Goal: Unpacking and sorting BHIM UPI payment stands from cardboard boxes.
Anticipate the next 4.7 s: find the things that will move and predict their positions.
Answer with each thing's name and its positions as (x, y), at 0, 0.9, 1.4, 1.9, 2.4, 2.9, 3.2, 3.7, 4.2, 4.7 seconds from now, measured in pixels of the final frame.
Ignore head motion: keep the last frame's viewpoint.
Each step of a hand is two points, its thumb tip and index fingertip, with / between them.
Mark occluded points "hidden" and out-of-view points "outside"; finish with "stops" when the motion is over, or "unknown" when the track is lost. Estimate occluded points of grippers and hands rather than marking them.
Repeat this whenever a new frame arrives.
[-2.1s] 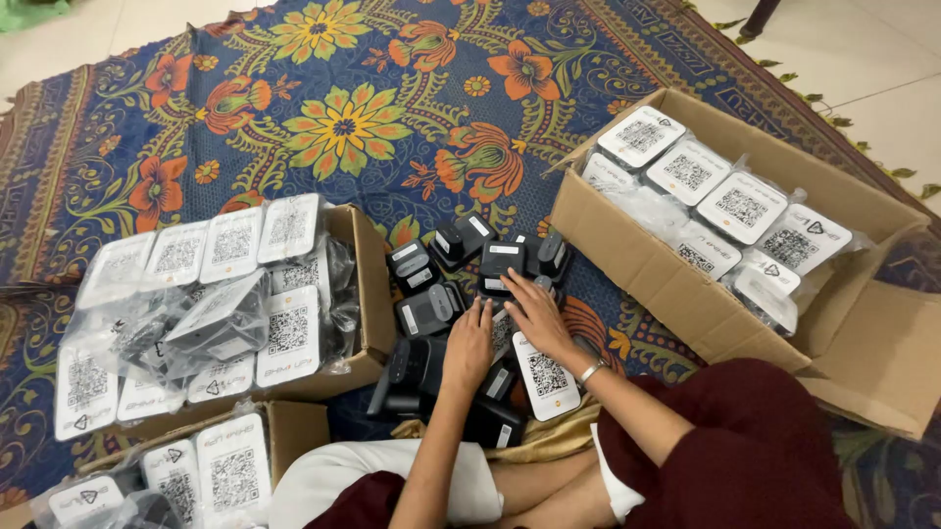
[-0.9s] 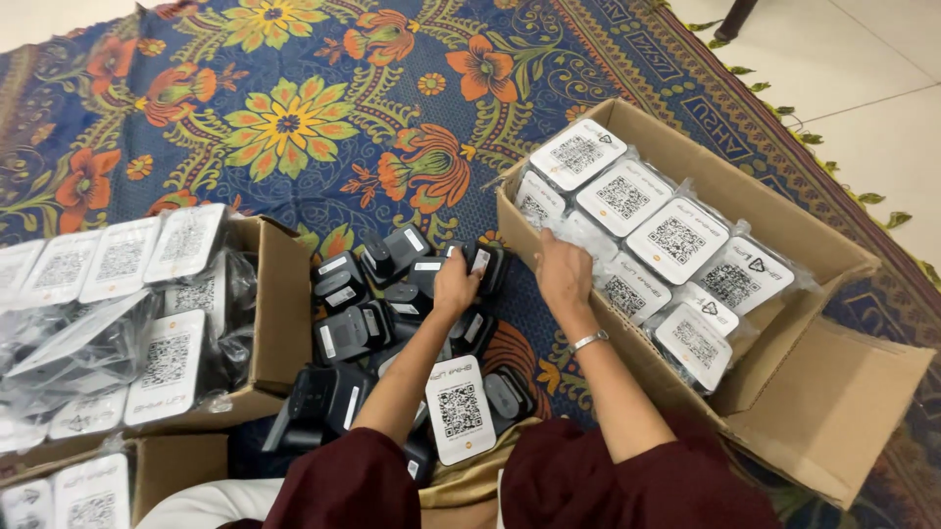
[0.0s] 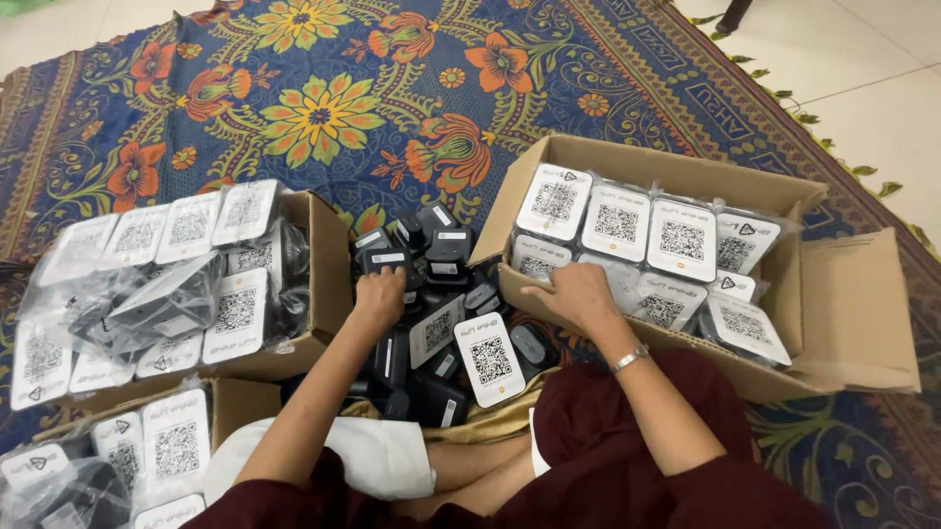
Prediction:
clear plastic bag: (553, 206) (555, 201) (563, 204) (471, 238) (466, 321) (474, 323) (428, 284) (424, 284) (421, 307) (339, 276)
black QR payment stand: (553, 203) (555, 201) (562, 204) (467, 246) (463, 326) (465, 318) (409, 287) (409, 285) (419, 314) (438, 292)
left hand: (393, 293)/(396, 278) (576, 240)/(533, 183) (563, 223)/(523, 208) (432, 236)/(452, 232) (448, 296)/(445, 285) (464, 291)/(467, 286) (370, 271)/(394, 262) (360, 272)/(376, 264) (394, 273)/(405, 280) (302, 267)/(312, 271)
right hand: (524, 293)/(564, 294) (570, 234)/(564, 245) (576, 217)/(570, 227) (560, 235)/(533, 226) (503, 288)/(479, 297) (526, 253)/(479, 271) (500, 275)/(488, 269) (479, 296)/(469, 291) (436, 326)/(438, 310) (464, 290)/(454, 283)

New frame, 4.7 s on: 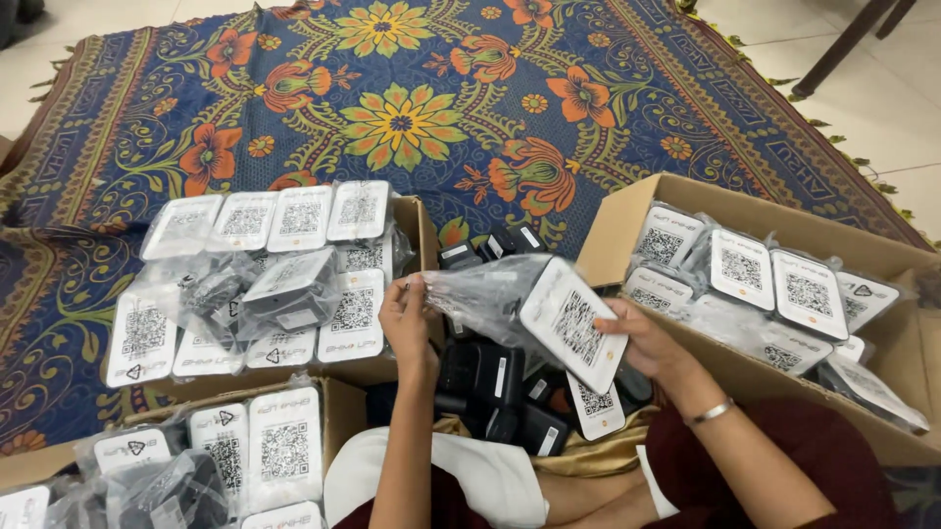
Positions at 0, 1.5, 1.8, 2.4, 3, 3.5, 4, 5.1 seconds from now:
clear plastic bag: (478, 294) (380, 237) (390, 236) (398, 240) (431, 255) (437, 256) (440, 254) (437, 262)
black QR payment stand: (570, 323) (445, 202) (445, 211) (433, 214) stops
black QR payment stand: (525, 241) (525, 241) (525, 241) (525, 241) (486, 254) (495, 216) (478, 203) (477, 199)
left hand: (420, 276)/(427, 282) (361, 279)/(357, 276) (368, 280)/(368, 278) (380, 278)/(379, 273) (432, 285)/(429, 267) (440, 296)/(439, 274) (441, 296)/(441, 275) (441, 307)/(441, 284)
right hand: (595, 324)/(574, 315) (425, 236)/(417, 217) (427, 260)/(415, 240) (440, 250)/(437, 243) (487, 266)/(500, 235) (478, 223)/(509, 210) (471, 238)/(473, 206) (436, 200)/(416, 185)

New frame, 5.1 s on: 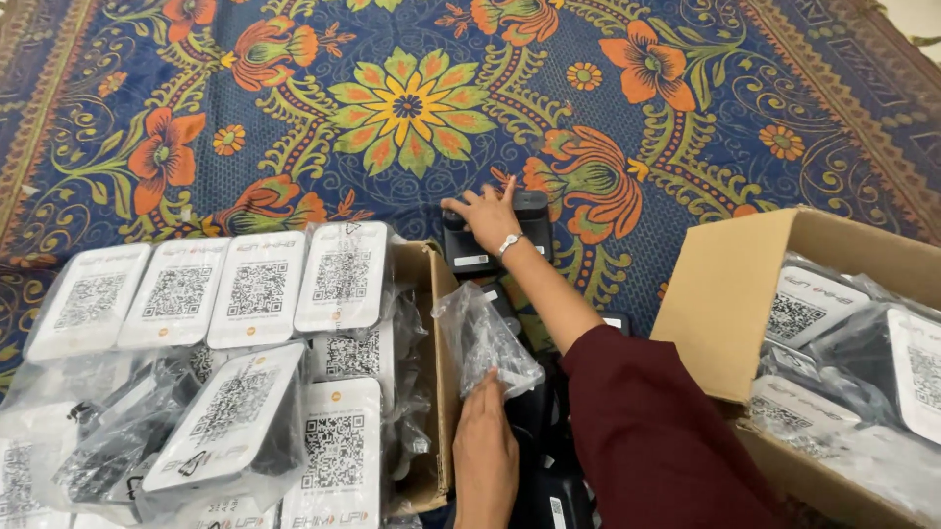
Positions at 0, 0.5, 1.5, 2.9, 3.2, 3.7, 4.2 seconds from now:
black QR payment stand: (469, 242) (481, 248) (476, 273) stops
black QR payment stand: (529, 225) (537, 235) (534, 262) stops
black QR payment stand: (613, 326) (613, 326) (612, 371) (583, 218) (569, 220) (575, 246) (575, 246)
black QR payment stand: hidden hidden hidden hidden hidden (528, 367) (612, 202)
left hand: (494, 413)/(492, 374) (497, 411)/(494, 375) (494, 393)/(496, 381) (490, 384)/(491, 366) (477, 383)/(478, 363) (435, 396)/(435, 374) (451, 401)/(449, 383)
right hand: (471, 221)/(444, 202) (484, 243)/(467, 207) (562, 347)/(558, 293) (561, 245)/(590, 209) (556, 255)/(563, 217) (509, 362)/(521, 330) (628, 215)/(630, 212)

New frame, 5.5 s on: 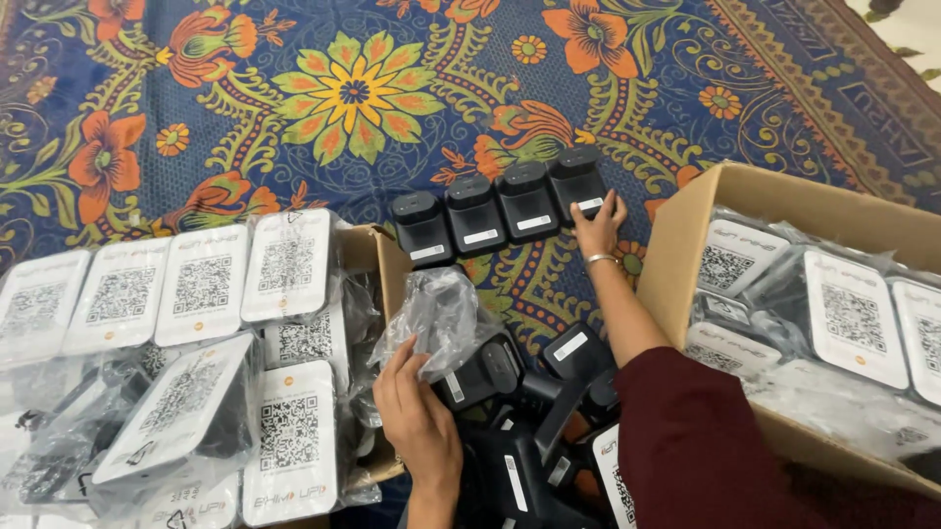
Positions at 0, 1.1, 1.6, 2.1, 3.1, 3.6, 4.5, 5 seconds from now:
clear plastic bag: (434, 319) (397, 311) (404, 322) (466, 342) (445, 328) (437, 336) (451, 342) (454, 342)
black QR payment stand: (579, 185) (546, 199) stops
black QR payment stand: hidden (451, 335) (500, 298) (602, 232) (589, 179) (600, 173) stops
black QR payment stand: (478, 373) (478, 373) (478, 373) (478, 373) (478, 373) (481, 365) (614, 220) (614, 213)
left hand: (416, 374)/(421, 354) (373, 391)/(370, 372) (390, 398)/(388, 380) (456, 395)/(462, 373) (432, 385)/(436, 361) (409, 391)/(406, 376) (418, 390)/(419, 375) (422, 389)/(421, 374)
right hand: (572, 208)/(607, 185) (424, 322)/(439, 291) (514, 288)/(513, 265) (598, 209)/(590, 205) (578, 219)/(588, 188) (482, 349)/(501, 315) (607, 193)/(601, 185) (611, 183)/(603, 175)

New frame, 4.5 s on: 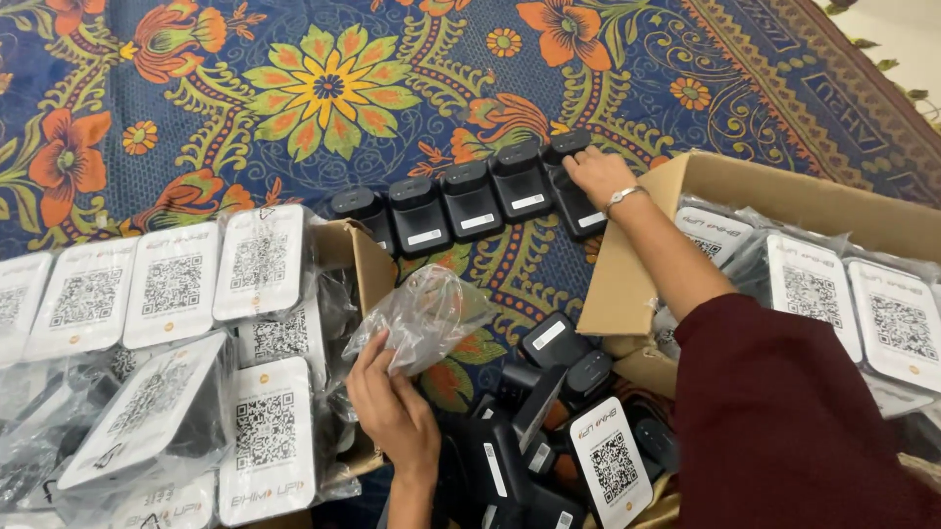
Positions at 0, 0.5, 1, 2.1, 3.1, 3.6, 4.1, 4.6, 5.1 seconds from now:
clear plastic bag: (423, 317) (427, 318) (426, 320) (425, 338) (431, 325) (438, 325) (434, 323) (438, 344) (433, 344)
black QR payment stand: (553, 342) (553, 342) (553, 342) (534, 331) (498, 278) (534, 203) (536, 190) (532, 202) (532, 202)
black QR payment stand: (534, 401) (534, 401) (534, 401) (534, 401) (534, 401) (534, 401) (534, 401) (521, 376) (534, 420)
right hand: (579, 175)/(573, 167) (582, 165)/(575, 157) (585, 154)/(578, 133) (537, 346)/(540, 299) (509, 252)/(499, 234) (541, 188)/(532, 161) (508, 217)/(529, 190) (536, 369)/(511, 324) (522, 380)/(515, 342)

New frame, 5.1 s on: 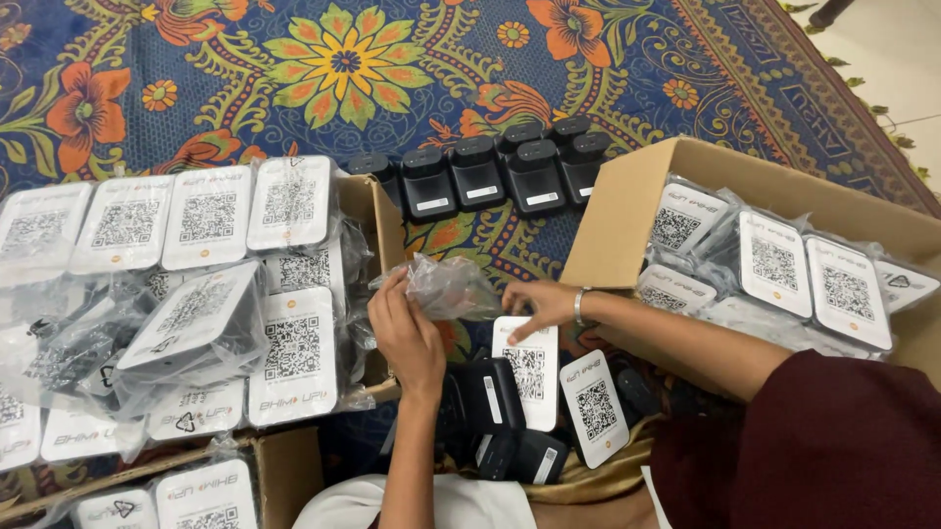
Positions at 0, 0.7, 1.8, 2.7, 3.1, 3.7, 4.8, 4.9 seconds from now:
black QR payment stand: (526, 370) (517, 307) (492, 281) (553, 219) (550, 212) (547, 216) (557, 227) (557, 227)
black QR payment stand: (485, 397) (485, 397) (485, 397) (485, 397) (485, 397) (485, 397) (489, 387) (493, 379)
left hand: (410, 295)/(409, 281) (411, 297)/(410, 285) (414, 301)/(413, 289) (411, 299)/(410, 286) (413, 298)/(413, 284) (413, 298)/(412, 285) (392, 292)/(393, 280) (390, 294)/(392, 281)
right hand: (514, 341)/(509, 309) (521, 290)/(517, 268) (462, 290)/(492, 249) (536, 205)/(562, 180) (529, 202)/(574, 166) (529, 209)/(575, 179) (488, 390)/(496, 334) (492, 372)/(504, 343)

